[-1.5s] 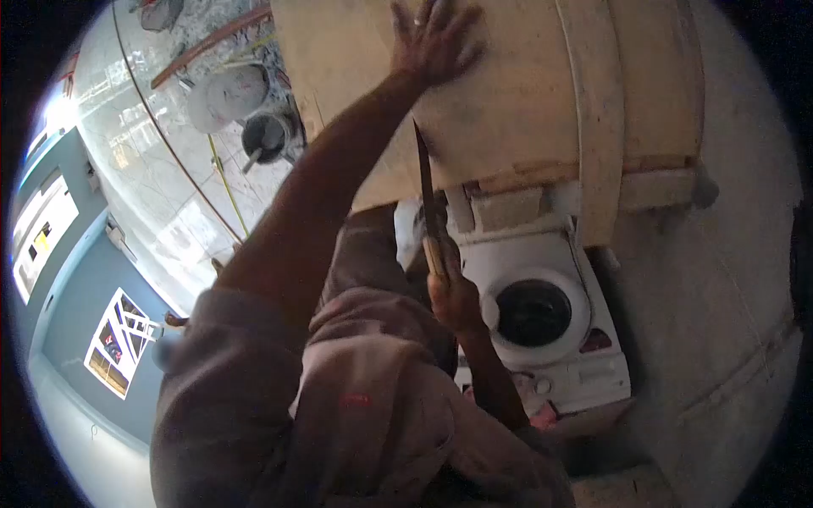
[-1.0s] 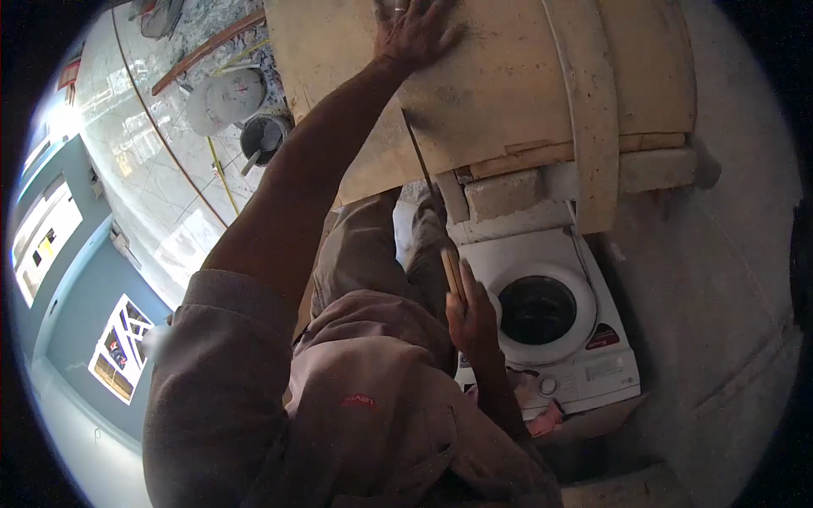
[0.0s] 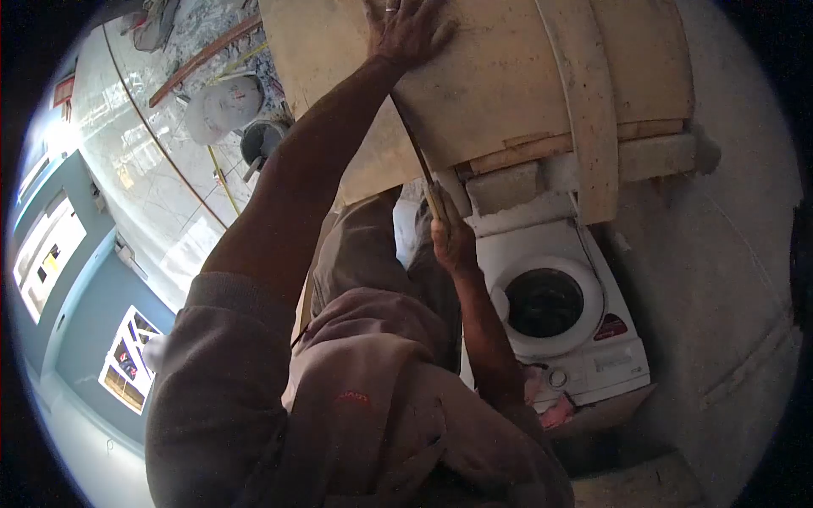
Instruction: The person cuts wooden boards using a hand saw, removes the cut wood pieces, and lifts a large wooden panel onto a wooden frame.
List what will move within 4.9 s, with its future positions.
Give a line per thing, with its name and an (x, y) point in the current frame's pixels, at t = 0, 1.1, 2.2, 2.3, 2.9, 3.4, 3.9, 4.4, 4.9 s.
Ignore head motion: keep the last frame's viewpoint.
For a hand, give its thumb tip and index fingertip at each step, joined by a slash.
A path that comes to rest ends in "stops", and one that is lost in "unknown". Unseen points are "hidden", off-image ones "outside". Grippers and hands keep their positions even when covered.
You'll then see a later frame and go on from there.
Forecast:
hand saw with wooden handle: (429, 182) (445, 254) (421, 250) (442, 250) (444, 236) (454, 267) (457, 262) (459, 236) (471, 268)
right hand: (436, 218)/(443, 193) (458, 314)/(472, 280) (436, 304)/(446, 284) (444, 311)/(454, 289) (451, 284)/(466, 249) (459, 317)/(471, 286) (474, 316)/(479, 288) (475, 285)/(478, 256) (485, 320)/(493, 290)

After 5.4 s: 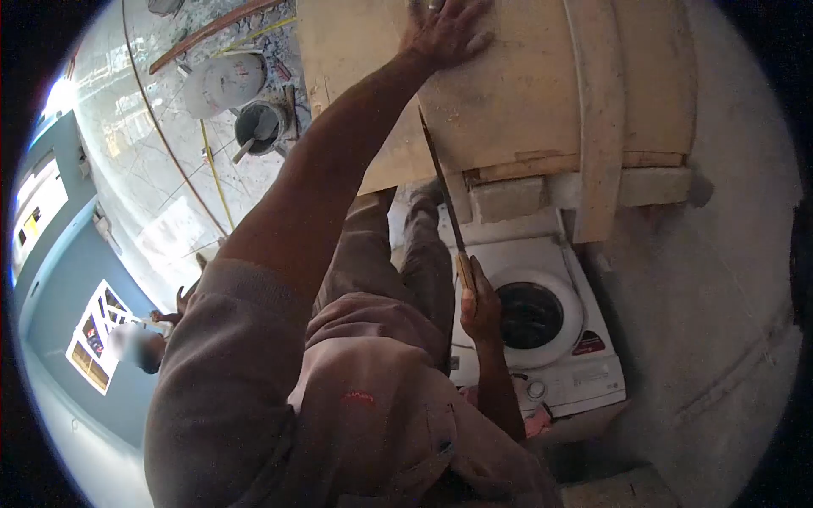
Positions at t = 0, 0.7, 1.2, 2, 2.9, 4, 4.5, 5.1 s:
hand saw with wooden handle: (456, 231) (500, 230) (485, 176) (513, 162) (489, 211) (455, 230) (450, 244) (451, 220)
wide plywood offcut: (353, 57) (353, 57) (353, 57) (353, 57) (353, 57) (332, 46) (346, 44) (355, 70)
left hand: (491, 31)/outside (342, 19)/(341, 9) (275, 211)/(282, 211) (321, 266)/(324, 256) (324, 183)/(326, 174) (330, 175)/(339, 168) (331, 175)/(336, 166) (482, 107)/(488, 49)
right hand: (467, 286)/(474, 259) (496, 309)/(509, 291) (506, 251)/(515, 227) (526, 213)/(531, 196) (499, 271)/(503, 258) (465, 283)/(479, 272) (461, 303)/(471, 280) (449, 252)/(470, 224)

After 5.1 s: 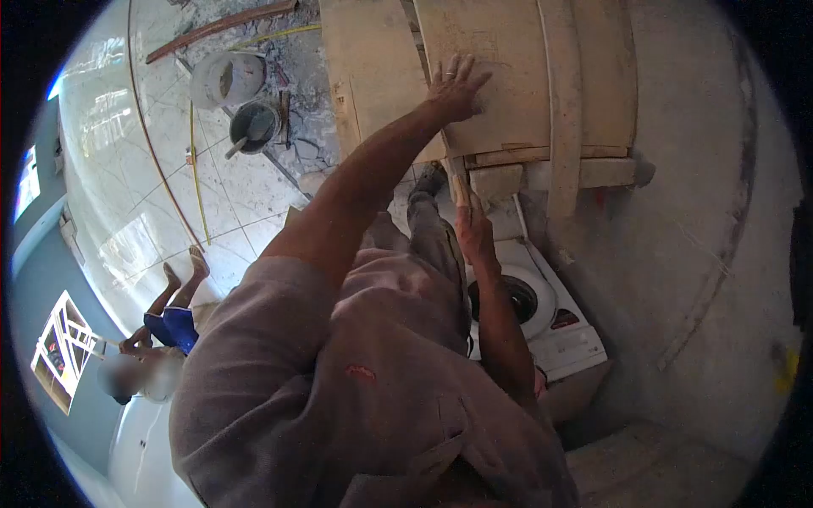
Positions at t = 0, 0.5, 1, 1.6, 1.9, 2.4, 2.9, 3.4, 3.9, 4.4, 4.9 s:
hand saw with wooden handle: (459, 180) (474, 203) (474, 218) (466, 187) (461, 178) (462, 180) (460, 169) (453, 170) (461, 175) (457, 168) (452, 163)
left hand: (480, 105)/(489, 67) (477, 124)/(493, 75) unknown
right hand: (460, 201)/(470, 186) (487, 234)/(487, 216) (484, 253)/(485, 232) (474, 209)/(476, 193) (464, 207)/(471, 188) (465, 208)/(474, 189) (465, 193)/(469, 179) (453, 196)/(459, 180) (466, 196)/(471, 182) (456, 187)/(458, 178) (456, 171)/(462, 160)

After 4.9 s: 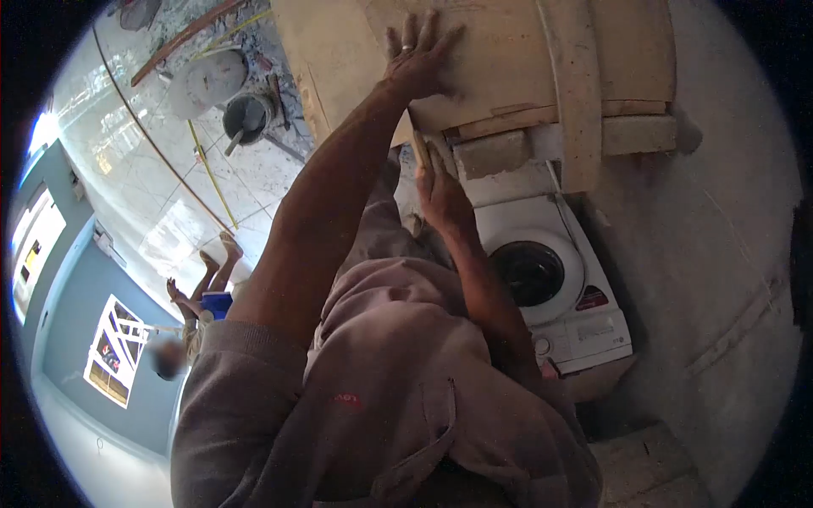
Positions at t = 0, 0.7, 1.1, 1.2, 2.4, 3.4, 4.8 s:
hand saw with wooden handle: (420, 150) (445, 224) (438, 198) (448, 232) (528, 179) (359, 105) outside
long narrow plywood strip: (577, 63) (577, 63) (577, 63) (577, 63) (577, 63) (577, 63) outside
right hand: (424, 162)/(437, 142) (452, 272)/(464, 244) (448, 252)/(458, 225) (457, 286)/(470, 257) (526, 254)/(552, 222) (378, 214)/(403, 171) (503, 341)/(583, 325)

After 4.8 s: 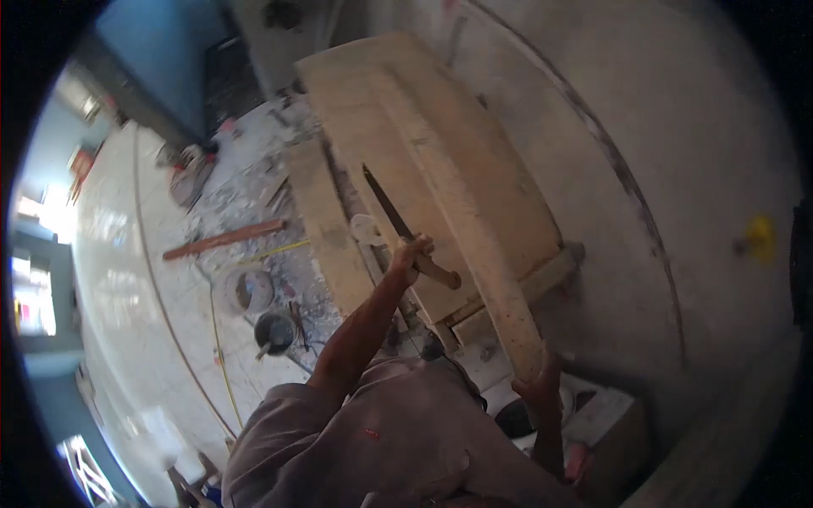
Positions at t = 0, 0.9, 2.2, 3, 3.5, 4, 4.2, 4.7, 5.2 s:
hand saw with wooden handle: (408, 235) (491, 304) (344, 324) (352, 360) (380, 350) (427, 325) (420, 327) (511, 320) (547, 356)
long narrow plywood strip: (464, 216) (563, 247) (632, 357) (614, 363) (618, 356) (626, 366) stops
left hand: (418, 236)/(424, 235) (511, 315)/(513, 308) (363, 321)/(355, 314) (366, 351)/(357, 347) (393, 343)/(385, 335) (436, 320)/(444, 318) (428, 322)/(439, 320) (424, 322)/(432, 323) (426, 300)/(425, 298)
right hand: (516, 377)/(548, 342) (580, 322)/(609, 287) (590, 375)/(588, 372) (595, 364)/(599, 362) (574, 372)/(579, 366) (470, 369)/(475, 337) (461, 374)/(460, 341) (518, 356)/(525, 345) (543, 385)/(550, 382)

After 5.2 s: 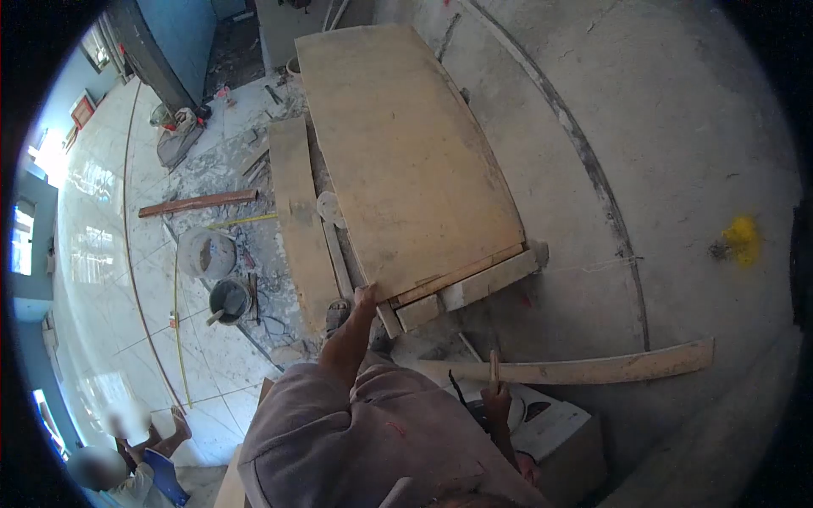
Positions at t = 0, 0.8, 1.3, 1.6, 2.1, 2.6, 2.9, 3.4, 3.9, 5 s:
hand saw with wooden handle: (494, 356) (493, 335) (495, 337) (493, 345) (494, 344) (496, 334) (507, 338) (480, 329) (465, 328) (457, 350)
large plywood panel: (406, 159) (408, 160) (414, 170) (412, 169) (413, 173) (417, 175) (417, 178) (425, 194) (413, 196) (402, 181)
left hand: (376, 281)/(375, 280) (379, 272)/(381, 272) (377, 271)/(385, 272) (381, 278)/(383, 276) (385, 282)/(386, 282) (391, 292)/(393, 296) (383, 300)/(383, 302) (396, 321)/(401, 325) (396, 341)/(398, 344) (338, 191)/(346, 194)
right hand: (486, 387)/(495, 385) (485, 375)/(496, 367) (481, 374)/(491, 372) (480, 377)/(489, 376) (483, 377)/(491, 376) (484, 370)/(494, 368) (488, 361)/(489, 362) (474, 317)/(463, 314) (453, 318)/(452, 320) (455, 333)/(460, 332)

